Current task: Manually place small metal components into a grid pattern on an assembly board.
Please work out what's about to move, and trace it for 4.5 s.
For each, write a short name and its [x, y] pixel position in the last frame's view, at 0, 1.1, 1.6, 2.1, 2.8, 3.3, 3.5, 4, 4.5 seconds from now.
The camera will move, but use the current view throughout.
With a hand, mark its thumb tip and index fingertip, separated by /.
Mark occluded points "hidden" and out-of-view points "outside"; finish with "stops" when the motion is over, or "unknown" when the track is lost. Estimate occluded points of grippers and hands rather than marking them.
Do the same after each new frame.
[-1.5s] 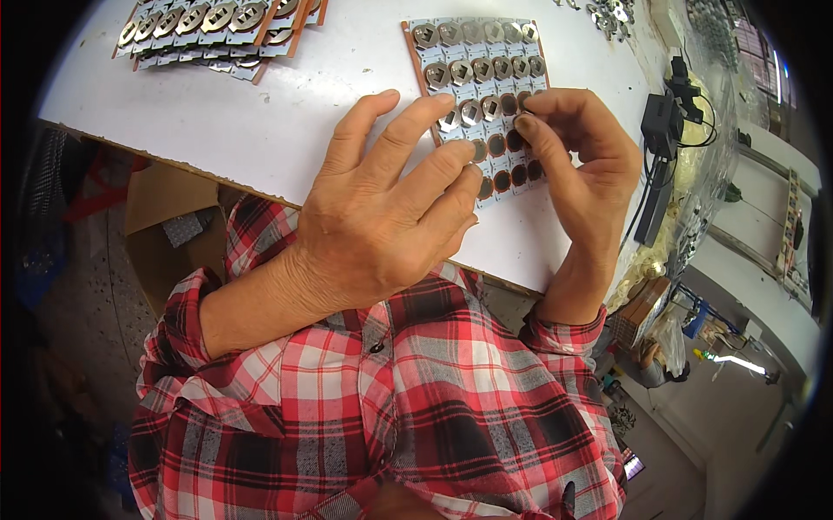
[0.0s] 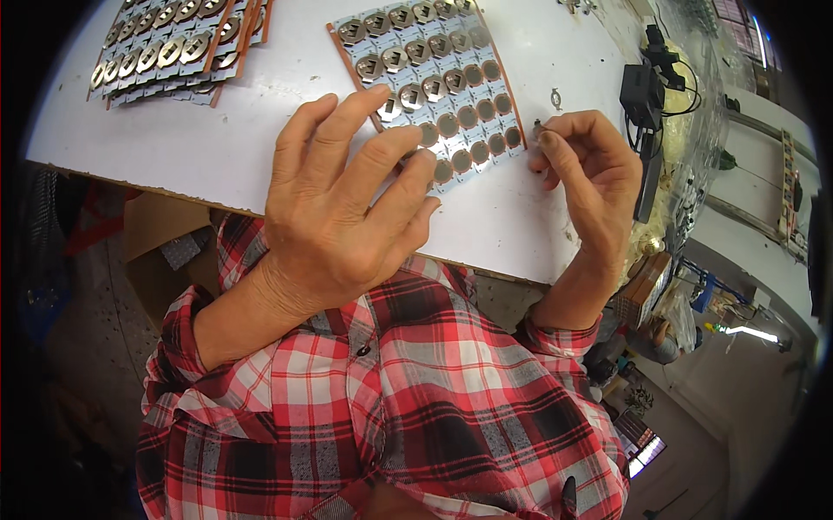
small silver metal clip: [538, 129] [477, 80] [475, 71] stops
small silver metal clip: [556, 97] [556, 97] [556, 97] [554, 101] [507, 77] [497, 73] [496, 82] [490, 63] [490, 63]
right hand: [542, 139]/[542, 133] [492, 83]/[488, 70] [564, 76]/[565, 55] [566, 110]/[562, 86] [521, 80]/[518, 63] [507, 82]/[502, 66] [504, 90]/[498, 78] outside [589, 110]/[585, 91]

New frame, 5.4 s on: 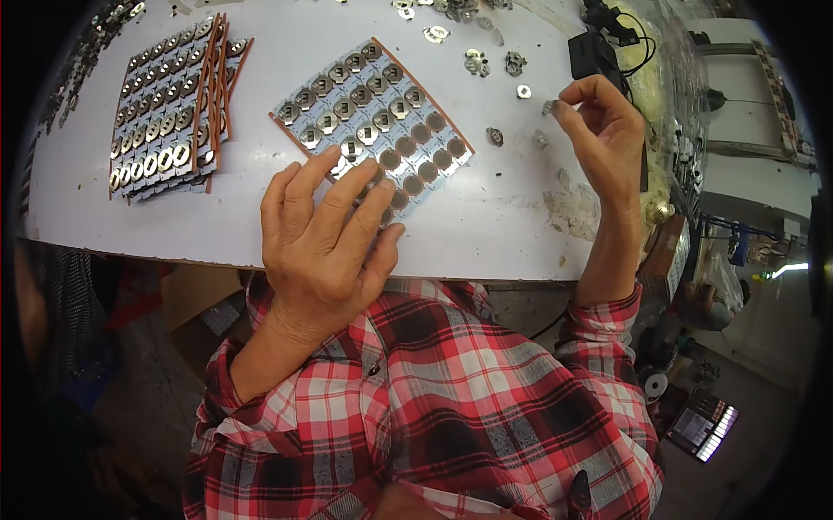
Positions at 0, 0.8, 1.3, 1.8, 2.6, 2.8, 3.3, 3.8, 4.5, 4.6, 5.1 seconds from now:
small silver metal clip: [549, 108] [401, 182] [366, 184] [358, 186] stops
small silver metal clip: hidden hidden hidden hidden [482, 62] [482, 61] [479, 95] [429, 113] [384, 153] [380, 159] [378, 166]
left hand: [383, 227]/[383, 188] [387, 224]/[350, 153] [362, 221]/[333, 152] [356, 219]/[343, 150] [354, 219]/[342, 158] [358, 216]/[343, 156] [359, 217]/[342, 159] [365, 214]/[346, 154] [365, 212]/[344, 152] [365, 212]/[344, 152] [366, 214]/[353, 154]
right hand: [555, 110]/[559, 106] [423, 163]/[410, 156] [391, 166]/[378, 161] [387, 174]/[376, 162] [514, 72]/[509, 63] [502, 70]/[503, 59] [485, 77]/[483, 68] [437, 118]/[438, 108] [398, 153]/[375, 132] [399, 154]/[377, 135] [397, 160]/[389, 148]

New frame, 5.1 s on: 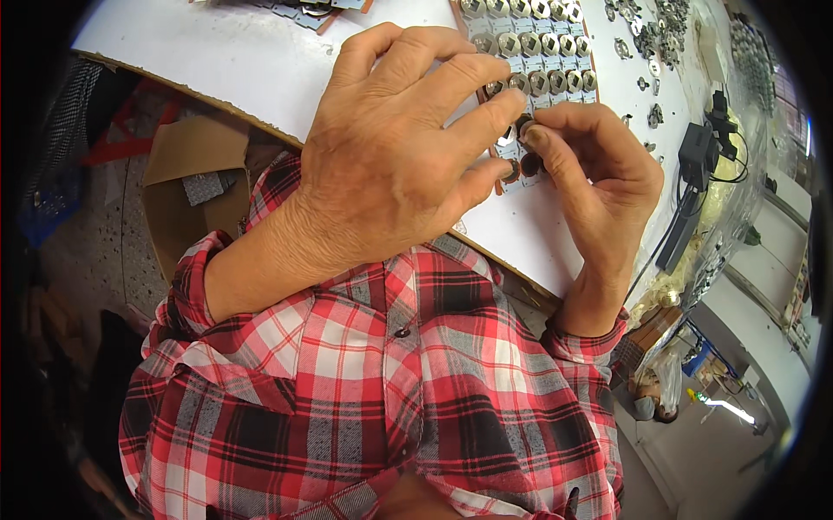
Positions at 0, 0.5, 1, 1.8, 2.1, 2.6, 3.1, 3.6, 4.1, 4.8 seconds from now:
light blue assembly board with orange edges: [531, 82] [530, 83] [535, 85] [531, 85] [530, 87] [531, 85] [523, 93] [515, 83] [514, 78] [524, 89]
small silver metal clip: hidden hidden [639, 118] [542, 123] [541, 125] [542, 126] [548, 130] stops
small silver metal clip: hidden hidden hidden hidden hidden hidden hidden hidden [624, 116] [609, 136]
left hand: [475, 162]/[515, 100] [463, 161]/[515, 102] [469, 160]/[517, 105] [469, 163]/[515, 104] [468, 164]/[514, 104] [463, 161]/[514, 103] [446, 158]/[500, 104] [431, 131]/[486, 100] [436, 125]/[489, 96] [469, 163]/[521, 131]
right hand: [538, 131]/[538, 115] [573, 129]/[572, 105] [643, 117]/[635, 92] [555, 138]/[546, 125] [552, 144]/[544, 135] [549, 133]/[550, 120] [622, 135]/[625, 114] [610, 112]/[616, 116] [614, 113]/[617, 105] [616, 135]/[611, 108]

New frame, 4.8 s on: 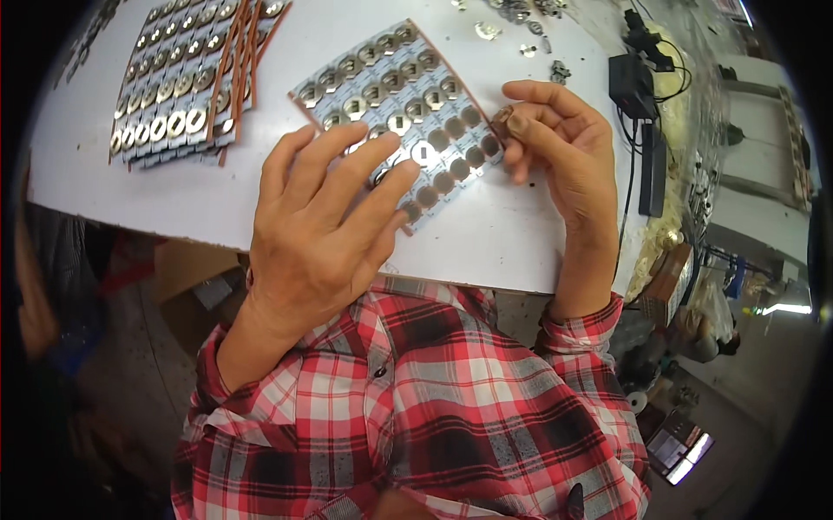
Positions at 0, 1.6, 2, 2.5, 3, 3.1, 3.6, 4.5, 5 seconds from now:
small silver metal clip: [501, 121] [434, 141] stops
small silver metal clip: [584, 112] [584, 112] [584, 112] [575, 106] [516, 99] [512, 102] [508, 103] [462, 128] [454, 130]
left hand: [381, 209]/[407, 163] [404, 239]/[408, 171] [389, 229]/[399, 165] [393, 226]/[399, 167] [401, 233]/[404, 169] stops
right hand: [513, 114]/[504, 90] [454, 140]/[447, 123] [491, 117]/[487, 95] [576, 108]/[576, 108] [521, 111]/[515, 93] [520, 112]/[511, 96] [517, 105]/[511, 92] [471, 124]/[470, 108] [467, 128]/[461, 113]

